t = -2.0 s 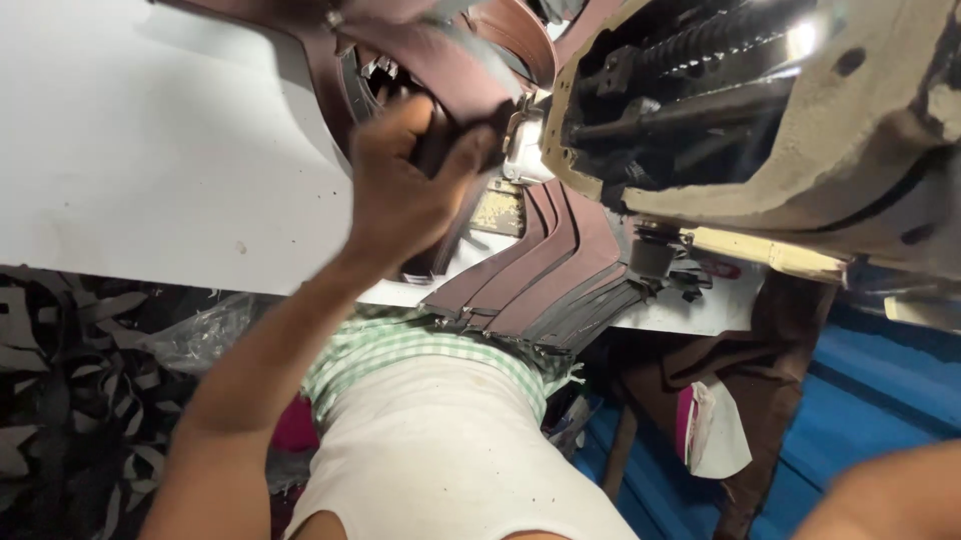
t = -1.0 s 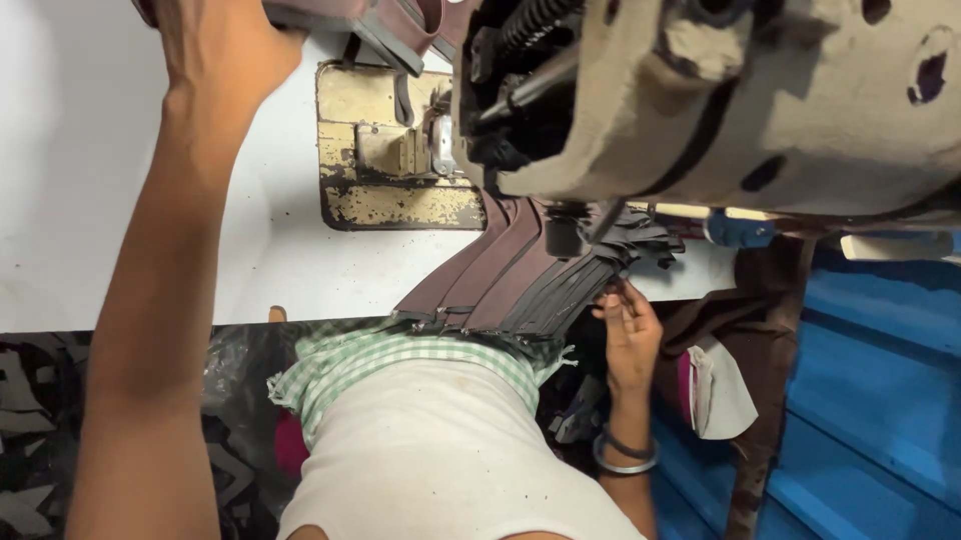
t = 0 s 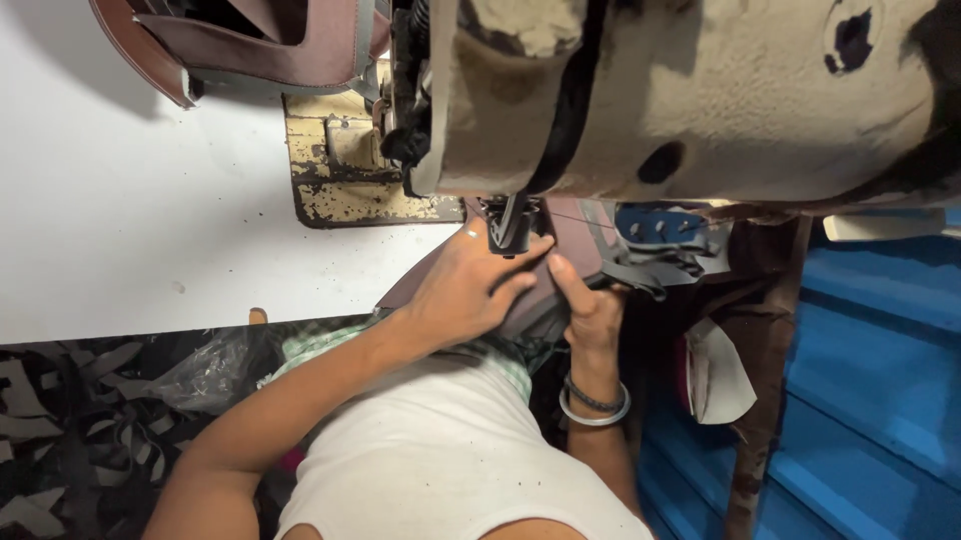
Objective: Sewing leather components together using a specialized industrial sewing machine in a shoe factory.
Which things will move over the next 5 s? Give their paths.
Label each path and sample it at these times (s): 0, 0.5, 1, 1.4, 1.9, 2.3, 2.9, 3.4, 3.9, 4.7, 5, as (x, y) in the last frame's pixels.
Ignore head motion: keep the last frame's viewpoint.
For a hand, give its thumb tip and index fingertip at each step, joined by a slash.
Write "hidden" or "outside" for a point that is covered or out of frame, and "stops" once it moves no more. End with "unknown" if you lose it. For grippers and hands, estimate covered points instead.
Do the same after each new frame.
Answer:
stack of brown leather pieces: (533, 278) (589, 307) (543, 282) (506, 281) (473, 268) (482, 263) (494, 262) (430, 281) stops
curved brown leather piece: hidden hidden hidden hidden hidden hidden hidden (490, 263) (427, 280) (417, 259) (405, 226)
left hand: (529, 282)/(531, 238) (501, 267)/(471, 216) (503, 274)/(481, 223) (467, 247)/(434, 189) (467, 218)/(470, 196) (489, 266)/(454, 207) (486, 282)/(481, 239) (472, 312)/(462, 274) (409, 210)/(401, 162) (398, 193)/(391, 149) (394, 224)/(391, 209)
right hand: (550, 268)/(566, 241) (631, 298)/(599, 257) (567, 276)/(569, 240) (537, 273)/(535, 227) (522, 237)/(522, 241) (512, 252)/(523, 256) (527, 222)/(550, 212) (504, 288)/(526, 247) (433, 257)/(449, 206) (433, 281)/(441, 245) (438, 258)/(436, 231)

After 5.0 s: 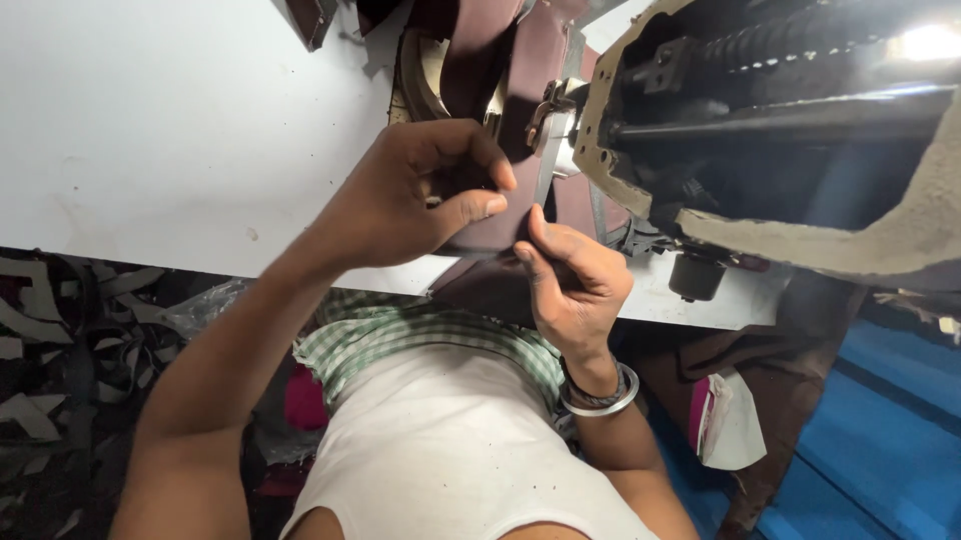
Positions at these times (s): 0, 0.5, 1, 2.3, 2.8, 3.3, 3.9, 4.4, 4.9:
curved brown leather piece: (503, 202) (500, 158) (509, 152) (522, 126) (538, 53) hidden hidden hidden hidden
curved brown leather piece: hidden hidden hidden (581, 270) (509, 261) (498, 234) (508, 154) (509, 140) (512, 137)
left hand: (499, 198)/(500, 182) (505, 129)/(515, 114) (513, 148)/(522, 120) (497, 198)/(489, 123) (498, 148)/(496, 81) (495, 205)/(486, 179) (514, 134)/(517, 104) (517, 156)/(518, 127) (496, 267)/(479, 186)
right hand: (523, 243)/(530, 214) (547, 206)/(545, 175) (597, 231)/(564, 154) (566, 270)/(627, 227) (508, 252)/(540, 199) (505, 269)/(520, 236) (547, 202)/(548, 173) (570, 209)/(568, 157) (548, 204)/(563, 191)

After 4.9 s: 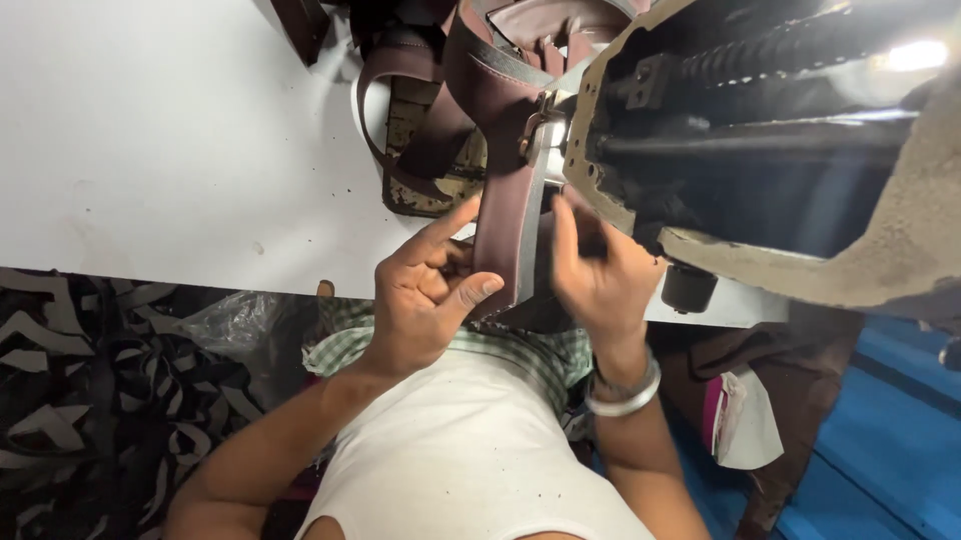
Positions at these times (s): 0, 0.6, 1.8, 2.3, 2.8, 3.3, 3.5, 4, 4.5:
curved brown leather piece: (508, 150) (533, 110) hidden hidden hidden hidden hidden hidden hidden
curved brown leather piece: hidden (567, 289) (508, 196) (501, 147) (501, 153) (511, 148) (519, 136) (539, 80) (548, 47)
curved brown leather piece: hidden hidden hidden hidden hidden hidden (598, 231) (514, 281) (500, 253)
left hand: (494, 280)/(475, 199) (496, 202)/(489, 121) (490, 217)/(484, 196) (507, 129)/(511, 106) (497, 194)/(481, 149) (491, 283)/(476, 206) (490, 247)/(477, 171) (495, 182)/(493, 107) (503, 162)/(486, 86)
right hand: (546, 214)/(561, 202) (564, 302)/(614, 254) (524, 249)/(524, 227) (560, 212)/(545, 162) (495, 262)/(521, 220) (537, 193)/(568, 160) (565, 213)/(591, 185) (511, 302)/(551, 255) (501, 267)/(531, 214)

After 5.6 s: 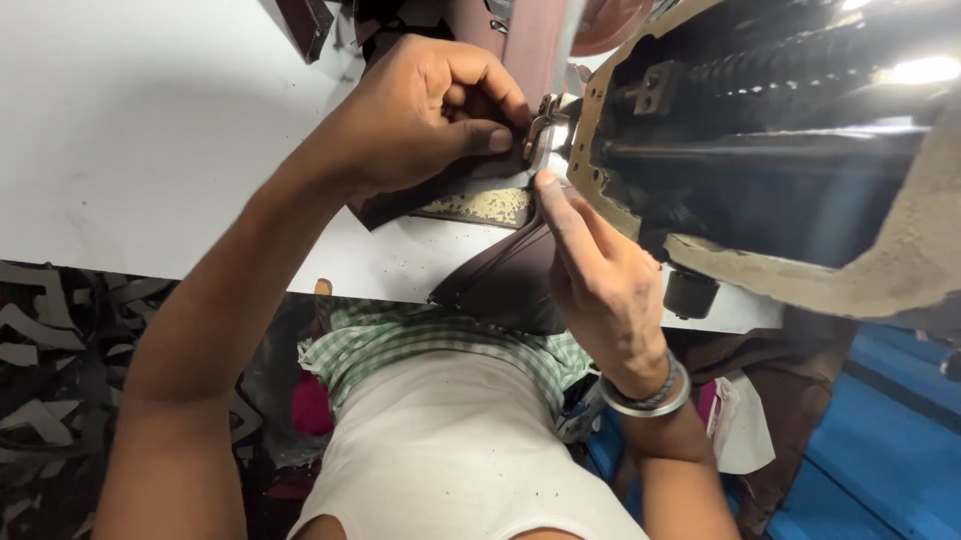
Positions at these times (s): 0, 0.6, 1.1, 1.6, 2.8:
curved brown leather piece: (503, 162) (493, 161) (492, 175) (504, 164) (529, 84)
left hand: (510, 142)/(518, 119) (492, 159)/(501, 130) (497, 176)/(499, 142) (494, 265)/(469, 180) (486, 167)/(476, 90)
right hand: (571, 228)/(544, 176) (519, 235)/(526, 198) (486, 258)/(517, 203) (508, 288)/(525, 262) (509, 296)/(545, 248)

